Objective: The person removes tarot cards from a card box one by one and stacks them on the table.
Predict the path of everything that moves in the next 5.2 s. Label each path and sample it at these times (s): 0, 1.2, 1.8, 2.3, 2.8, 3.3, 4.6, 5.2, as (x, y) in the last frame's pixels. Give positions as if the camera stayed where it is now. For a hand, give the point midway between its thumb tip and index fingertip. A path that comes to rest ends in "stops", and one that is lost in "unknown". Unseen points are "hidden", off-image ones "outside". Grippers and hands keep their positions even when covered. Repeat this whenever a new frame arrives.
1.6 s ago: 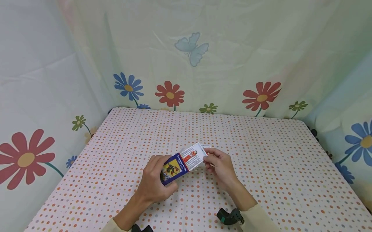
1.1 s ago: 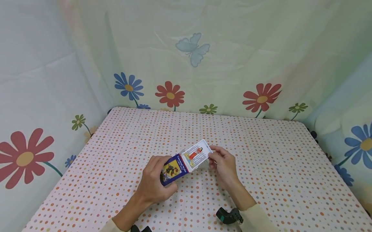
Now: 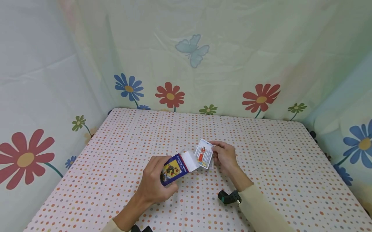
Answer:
right hand: (219, 145) (217, 145) (216, 146) (216, 146) (216, 145) (216, 146) (217, 149) (211, 152)

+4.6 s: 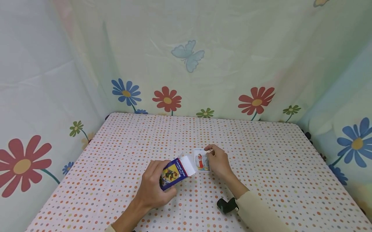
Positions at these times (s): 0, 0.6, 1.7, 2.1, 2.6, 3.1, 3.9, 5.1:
right hand: (214, 152) (208, 155) (195, 167) (194, 167) (193, 168) (194, 171) (195, 171) (200, 170)

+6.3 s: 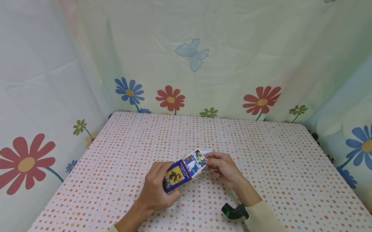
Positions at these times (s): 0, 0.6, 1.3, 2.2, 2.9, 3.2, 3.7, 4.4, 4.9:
blue tarot card with white figure: (194, 164) (199, 161) (204, 160) stops
right hand: (212, 160) (217, 153) (218, 149) (217, 147) (218, 148) (217, 147) (215, 148) (216, 148) (219, 147)

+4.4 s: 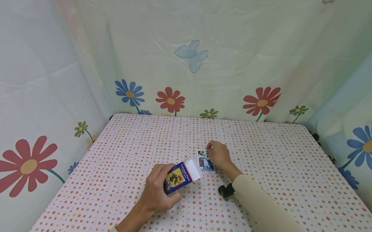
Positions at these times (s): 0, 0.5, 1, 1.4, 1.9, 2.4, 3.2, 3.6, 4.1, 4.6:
right hand: (216, 149) (219, 148) (217, 152) (217, 154) (213, 158) (204, 165) (197, 173) stops

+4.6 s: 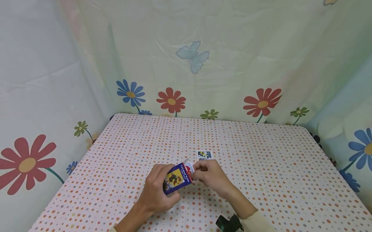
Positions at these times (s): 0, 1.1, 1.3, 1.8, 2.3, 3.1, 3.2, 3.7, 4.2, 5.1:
white tarot card with red wings and two figures: (187, 169) (191, 168) (192, 167) (194, 164) (196, 163) (201, 160) (202, 160) (206, 160) stops
right hand: (200, 175) (207, 170) (209, 167) (213, 161) (214, 155) (217, 151) (218, 150) (219, 147) (219, 149) (217, 150)

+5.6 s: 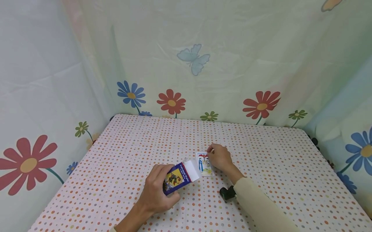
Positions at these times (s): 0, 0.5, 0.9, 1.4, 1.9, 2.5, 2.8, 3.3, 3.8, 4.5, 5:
right hand: (216, 153) (216, 153) (216, 153) (218, 152) (223, 150) (220, 152) (218, 154) (213, 158) (210, 159) (208, 162) (199, 168)

